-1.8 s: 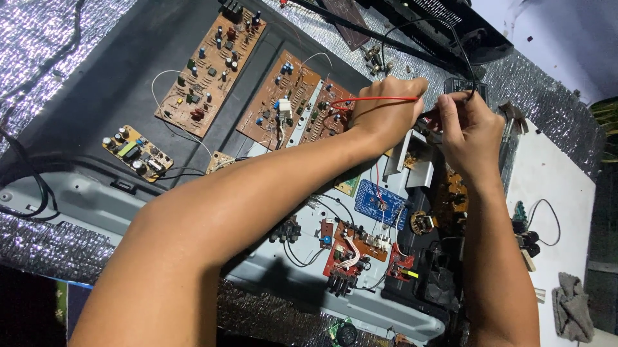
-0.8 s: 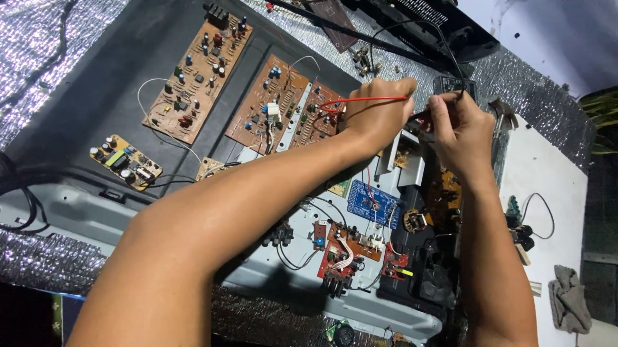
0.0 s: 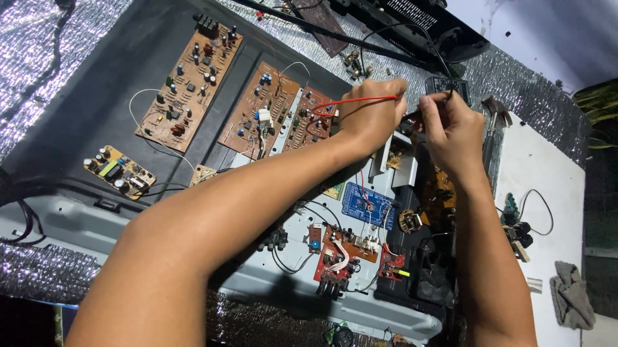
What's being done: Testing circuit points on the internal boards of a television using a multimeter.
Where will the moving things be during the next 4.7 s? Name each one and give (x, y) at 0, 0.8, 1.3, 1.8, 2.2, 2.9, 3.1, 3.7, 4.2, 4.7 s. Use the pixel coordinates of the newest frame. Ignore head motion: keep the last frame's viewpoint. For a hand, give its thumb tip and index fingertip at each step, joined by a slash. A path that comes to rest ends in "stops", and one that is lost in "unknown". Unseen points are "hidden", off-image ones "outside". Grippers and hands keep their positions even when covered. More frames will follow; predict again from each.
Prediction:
red multimeter probe with lead: (392, 97) (393, 92) (398, 87) (390, 87) (381, 86) (378, 85) (377, 85) (375, 86) (377, 85) (377, 81)
black multimeter probe with lead: (418, 113) (420, 112) (420, 114) (419, 112) (419, 105) (403, 110) stops
left hand: (397, 96)/(400, 101) (398, 95)/(400, 103) (403, 92)/(400, 102) (397, 90)/(394, 101) (388, 95)/(388, 98) (384, 93)/(385, 100) stops
right hand: (425, 98)/(422, 106) (427, 98)/(424, 105) (430, 98)/(425, 106) (429, 100)/(424, 107) (430, 92)/(428, 96) (413, 94)/(406, 103) stops

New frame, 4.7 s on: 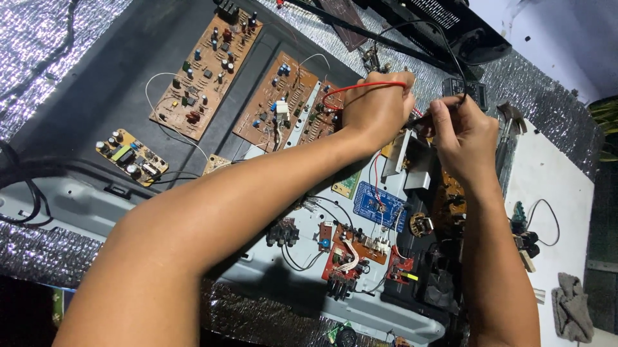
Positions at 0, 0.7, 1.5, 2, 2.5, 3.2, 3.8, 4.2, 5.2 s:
left hand: (408, 94)/(408, 102) (408, 94)/(409, 103) (405, 94)/(406, 103) (402, 96)/(403, 103) (402, 98)/(401, 105) (400, 97)/(398, 106) (401, 99)/(401, 106) (403, 98)/(402, 108) (400, 100)/(398, 110)

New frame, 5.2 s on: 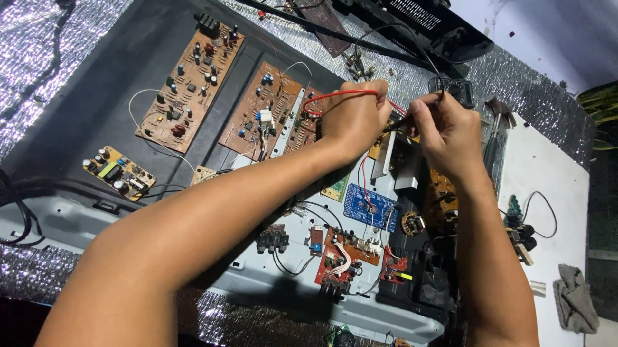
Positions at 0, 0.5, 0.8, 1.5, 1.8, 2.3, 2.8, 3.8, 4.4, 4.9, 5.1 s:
red multimeter probe with lead: (373, 93) (372, 93) (371, 94) (374, 108) (387, 138) (376, 175) (386, 167) (395, 154) (398, 149) (413, 128) (407, 126)
black multimeter probe with lead: (408, 117) (404, 120) (404, 121) (447, 145) (453, 163) (471, 185) (456, 178) (474, 176) (457, 175) stops
left hand: (381, 101)/(379, 111) (380, 103)/(378, 115) (378, 104)/(377, 115) (391, 93)/(378, 113) (416, 115)/(398, 141) (399, 145)/(380, 171) (414, 149)/(389, 168) (414, 134)/(404, 151) (431, 136)/(407, 148) (441, 113)/(414, 136) (429, 113)/(411, 123)
right hand: (416, 101)/(411, 108) (411, 107)/(408, 111) (412, 107)/(410, 111) (464, 132)/(458, 139) (468, 161)/(459, 160) (487, 183)/(475, 177) (473, 176)/(461, 173) (490, 174)/(479, 169) (460, 168)/(454, 163) (452, 169)/(447, 165) (451, 170)/(448, 165)

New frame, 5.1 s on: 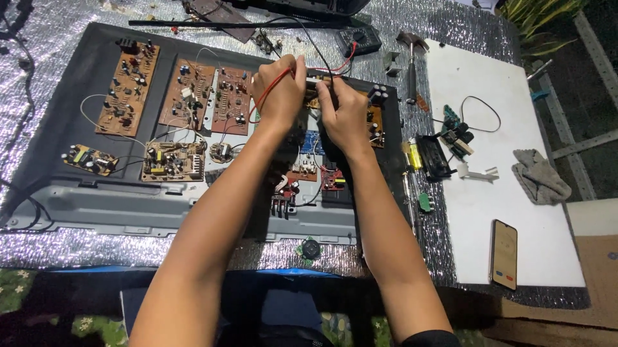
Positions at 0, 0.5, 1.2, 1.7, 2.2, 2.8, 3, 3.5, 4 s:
left hand: (297, 56)/(295, 70) (297, 63)/(297, 69) (300, 65)/(299, 67) (300, 68)/(299, 70) (303, 56)/(295, 77) (304, 66)/(301, 69) (303, 68)/(300, 72) stops

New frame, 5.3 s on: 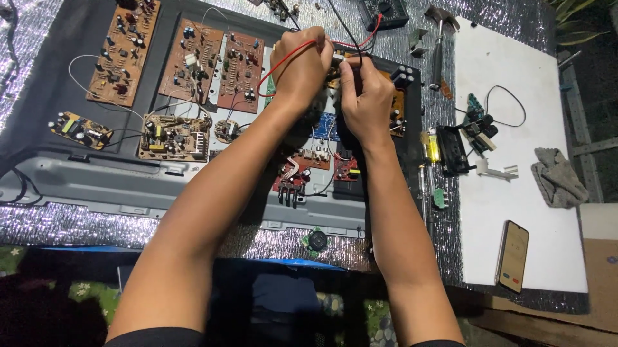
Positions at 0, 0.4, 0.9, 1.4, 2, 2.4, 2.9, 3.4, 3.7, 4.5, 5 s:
black multimeter probe with lead: (351, 67) (351, 66) (349, 68) (350, 68) (352, 67) (350, 70) (351, 72) (355, 68) (351, 70) (341, 75) (340, 77)
right hand: (345, 67)/(345, 66) (345, 66)/(346, 66) (344, 67)/(344, 66) (344, 67)/(343, 67) (346, 66)/(346, 67) (347, 66)/(348, 67) (361, 60)/(357, 63) (371, 59)/(366, 62) (364, 60)/(360, 63) (347, 66)/(346, 68) (346, 66)/(345, 68)

